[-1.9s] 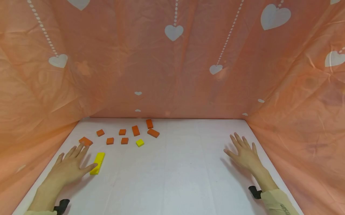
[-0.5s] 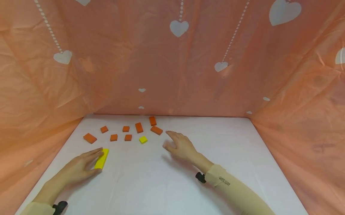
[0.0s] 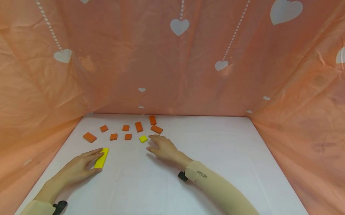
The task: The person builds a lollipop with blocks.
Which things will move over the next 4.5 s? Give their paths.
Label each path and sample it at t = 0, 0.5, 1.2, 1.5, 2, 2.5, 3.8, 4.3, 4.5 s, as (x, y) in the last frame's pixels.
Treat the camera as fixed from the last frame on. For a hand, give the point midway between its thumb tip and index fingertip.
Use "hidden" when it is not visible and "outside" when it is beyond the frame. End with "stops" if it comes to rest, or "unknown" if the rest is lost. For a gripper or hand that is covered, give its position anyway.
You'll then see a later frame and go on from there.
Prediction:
long yellow block: (102, 158) (102, 158) (102, 159) (102, 159) (108, 155) (137, 144) (177, 174) stops
small yellow square block: (143, 139) (143, 139) (143, 140) (143, 139) (147, 136) (168, 134) (180, 156) (177, 159) (177, 159)
left hand: (102, 163) (101, 163) (102, 164) (102, 163) (107, 160) (136, 149) (176, 180) stops
right hand: (146, 142) (142, 142) (141, 142) (141, 141) (145, 138) (167, 136) (180, 157) (177, 159) (177, 159)

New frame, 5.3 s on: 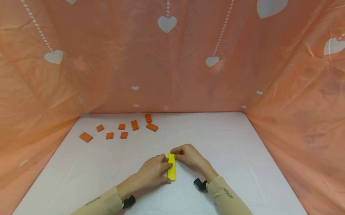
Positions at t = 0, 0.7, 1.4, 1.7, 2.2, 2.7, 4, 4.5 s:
orange rectangular block: (153, 127) (153, 127) (153, 127) (153, 127) (153, 127) (153, 127) (164, 136) (170, 146)
left hand: (170, 174) (170, 174) (168, 174) (169, 174) (158, 149) (146, 127) (159, 138) (166, 147)
right hand: (171, 155) (172, 152) (171, 162) stops

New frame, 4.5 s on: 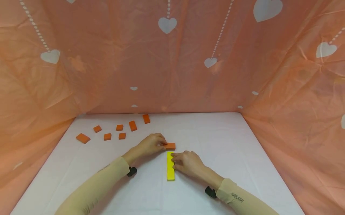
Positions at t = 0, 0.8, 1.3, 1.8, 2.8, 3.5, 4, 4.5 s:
small orange square block: (122, 136) (122, 136) (122, 136) (122, 136) hidden (122, 136) (122, 135) (137, 129)
left hand: (165, 148) (166, 151) (165, 152) (165, 151) (134, 132) (119, 136) (120, 136) (133, 130)

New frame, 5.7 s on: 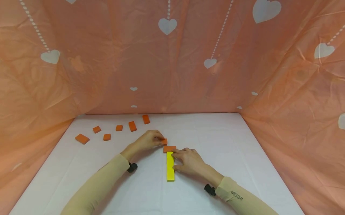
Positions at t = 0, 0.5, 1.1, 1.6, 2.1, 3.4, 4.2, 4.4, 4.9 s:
small orange square block: (107, 137) (107, 137) (107, 137) (107, 137) (107, 137) (107, 137) (117, 133) (126, 130) (153, 129)
left hand: (163, 143) (163, 143) (164, 144) (164, 144) (152, 131) (105, 137) (114, 133) (123, 130) (150, 130)

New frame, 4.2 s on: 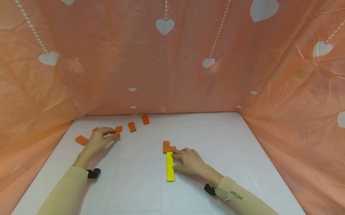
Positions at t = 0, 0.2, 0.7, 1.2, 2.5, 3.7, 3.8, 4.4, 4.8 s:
small orange square block: (116, 134) (126, 131) (152, 129) (169, 136) (174, 142) stops
left hand: (113, 134) (123, 131) (149, 131) (167, 136) (174, 141) (172, 143) (172, 143) (171, 139) (152, 129)

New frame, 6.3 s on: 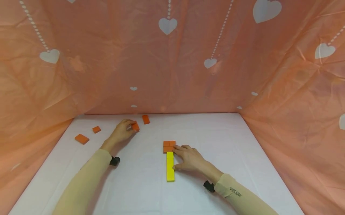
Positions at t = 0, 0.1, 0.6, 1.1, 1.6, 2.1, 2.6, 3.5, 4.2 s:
orange rectangular block: (135, 127) (138, 127) (152, 134) (159, 140) stops
left hand: (133, 127) (136, 128) (150, 136) (157, 141) (159, 142) (159, 143) (156, 135) (145, 120) (149, 121)

